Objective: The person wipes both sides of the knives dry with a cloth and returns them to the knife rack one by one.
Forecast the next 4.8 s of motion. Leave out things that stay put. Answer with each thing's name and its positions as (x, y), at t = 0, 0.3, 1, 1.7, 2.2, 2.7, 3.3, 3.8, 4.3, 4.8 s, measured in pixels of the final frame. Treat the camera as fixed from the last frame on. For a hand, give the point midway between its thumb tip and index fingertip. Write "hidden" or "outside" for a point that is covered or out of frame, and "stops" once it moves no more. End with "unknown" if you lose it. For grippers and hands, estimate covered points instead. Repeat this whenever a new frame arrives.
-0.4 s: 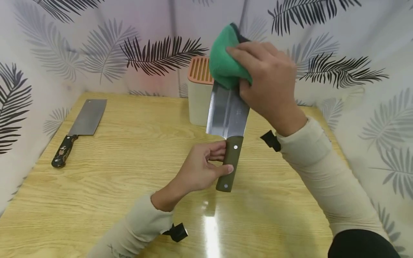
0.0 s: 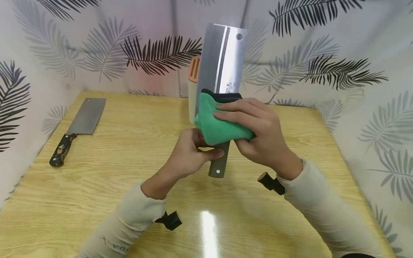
cleaver with olive-green handle: (219, 87) (213, 95) (207, 91) (225, 122) (225, 89) (221, 99) (218, 109) (211, 98) (199, 75) (202, 84)
green cloth with black trim: (219, 120) (226, 146) (225, 182) (236, 96) (211, 114) (212, 123) (228, 159) (224, 171) (235, 169) (257, 164)
left hand: (223, 143) (219, 134) (220, 127) (231, 153) (227, 151) (226, 151) (218, 144) (218, 136) (209, 118) (212, 119)
right hand: (227, 120) (234, 144) (230, 175) (247, 98) (225, 105) (221, 120) (232, 159) (229, 170) (239, 165) (236, 98)

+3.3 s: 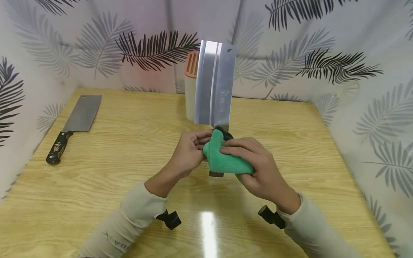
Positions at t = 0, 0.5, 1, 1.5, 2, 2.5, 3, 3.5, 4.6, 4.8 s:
cleaver with olive-green handle: (214, 105) (208, 93) (195, 71) (198, 80) (188, 78) (190, 73) (189, 69) (192, 61) (194, 29) (194, 29)
green cloth with black trim: (225, 154) (221, 166) (231, 164) (252, 159) stops
left hand: (215, 140) (215, 132) (205, 114) (208, 114) (193, 99) (191, 87) (191, 81) (189, 72) (199, 10) (201, 6)
right hand: (229, 154) (226, 165) (236, 161) (233, 94) (218, 86) stops

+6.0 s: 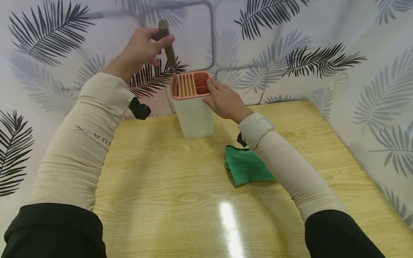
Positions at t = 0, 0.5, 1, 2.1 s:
cleaver with olive-green handle: (172, 63) (172, 66) (173, 72) (173, 78)
left hand: (178, 46) (178, 52) (178, 58) (179, 67)

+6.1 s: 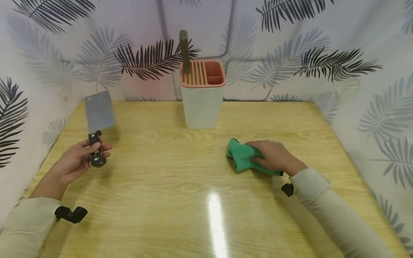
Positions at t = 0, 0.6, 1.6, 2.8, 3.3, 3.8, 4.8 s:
cleaver with worn black handle: (99, 123) (155, 128) (224, 141) (214, 118) (215, 128) (227, 128) (213, 106)
green cloth with black trim: (248, 157) (228, 125) (221, 81) (209, 119) (217, 103) (216, 121) (214, 160)
left hand: (112, 142) (166, 157) (218, 168) (214, 150) (217, 151) (222, 155) (212, 134)
right hand: (246, 151) (228, 122) (222, 89) (214, 116) (218, 106) unknown

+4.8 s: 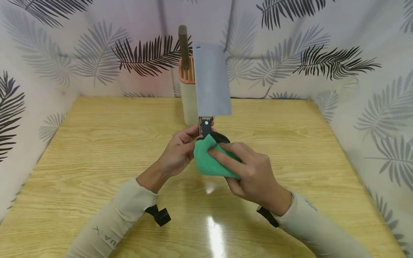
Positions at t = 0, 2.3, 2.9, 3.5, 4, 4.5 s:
cleaver with worn black handle: (212, 102) (226, 111) (230, 122) (228, 115) (215, 116) (211, 119)
green cloth with black trim: (213, 157) (230, 123) (238, 70) (233, 94) (227, 96) (228, 108)
left hand: (211, 131) (220, 148) (230, 154) (223, 139) (224, 143) (224, 150)
right hand: (217, 155) (232, 119) (238, 82) (237, 99) (230, 98) (223, 106)

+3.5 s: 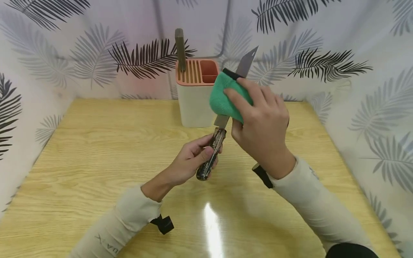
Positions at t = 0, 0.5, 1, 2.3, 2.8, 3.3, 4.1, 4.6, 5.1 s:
cleaver with worn black handle: (224, 117) (210, 118) (207, 120) (211, 109) (209, 117) (214, 119) (203, 87) (192, 77) (205, 87)
green cloth with black trim: (228, 97) (222, 98) (224, 110) (205, 112) (212, 101) (216, 112) (221, 130) (210, 170) (216, 148)
left hand: (219, 140) (220, 144) (221, 151) (219, 148) (218, 145) (216, 150) (209, 130) (209, 122) (212, 128)
right hand: (232, 102) (225, 100) (218, 108) (209, 106) (209, 102) unknown

